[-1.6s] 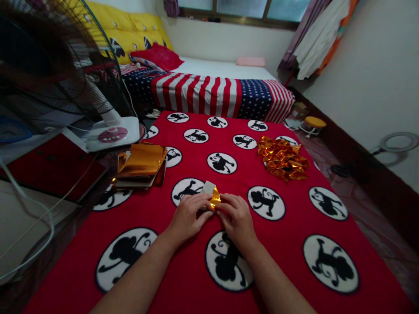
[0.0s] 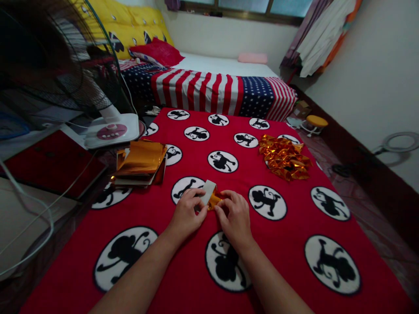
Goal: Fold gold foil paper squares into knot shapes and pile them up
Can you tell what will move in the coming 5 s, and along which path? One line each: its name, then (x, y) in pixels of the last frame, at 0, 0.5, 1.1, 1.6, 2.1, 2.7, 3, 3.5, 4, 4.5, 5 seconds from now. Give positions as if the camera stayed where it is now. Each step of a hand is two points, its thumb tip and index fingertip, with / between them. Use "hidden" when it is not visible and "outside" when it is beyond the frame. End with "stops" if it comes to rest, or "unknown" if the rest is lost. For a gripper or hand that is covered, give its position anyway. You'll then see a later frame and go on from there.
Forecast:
folded gold foil paper: (211, 196) (211, 196) (210, 196) (210, 197) (210, 199) (211, 201) (210, 201) (213, 210) stops
left hand: (205, 205)/(204, 212) (203, 205)/(204, 211) (203, 206)/(203, 210) (204, 206)/(213, 193) (205, 205)/(218, 190) (212, 202)/(215, 200) (211, 206)/(214, 199) (207, 200)/(203, 204) (210, 214)/(212, 217) (215, 229)/(217, 222) (217, 226)/(218, 221)
right hand: (218, 206)/(218, 209) (217, 206)/(218, 208) (217, 205)/(218, 208) (218, 205)/(220, 198) (217, 205)/(216, 195) (217, 205)/(216, 195) (217, 205)/(218, 194) (224, 205)/(222, 207) (229, 219)/(218, 219) (234, 227)/(224, 223) (229, 224)/(223, 223)

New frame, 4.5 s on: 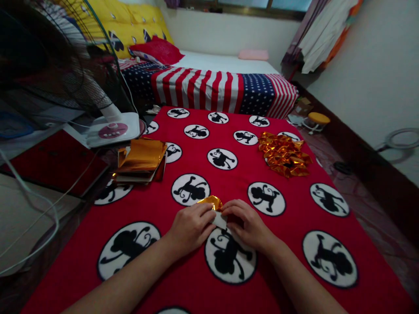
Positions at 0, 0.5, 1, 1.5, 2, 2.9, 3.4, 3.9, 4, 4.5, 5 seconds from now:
left hand: (214, 224)/(216, 218) (216, 221)/(217, 216) (213, 217)/(217, 218) (214, 217)/(215, 219) (214, 218)/(219, 216) (216, 218)/(221, 211) (217, 213)/(220, 212) stops
right hand: (233, 222)/(222, 218) (228, 220)/(222, 219) (224, 215)/(224, 217) (221, 215)/(222, 217) (223, 213)/(223, 218) (223, 212)/(224, 215) (223, 213)/(225, 214) (226, 213)/(224, 214) (227, 213)/(225, 213) (231, 215)/(226, 214) (231, 216)/(224, 215)

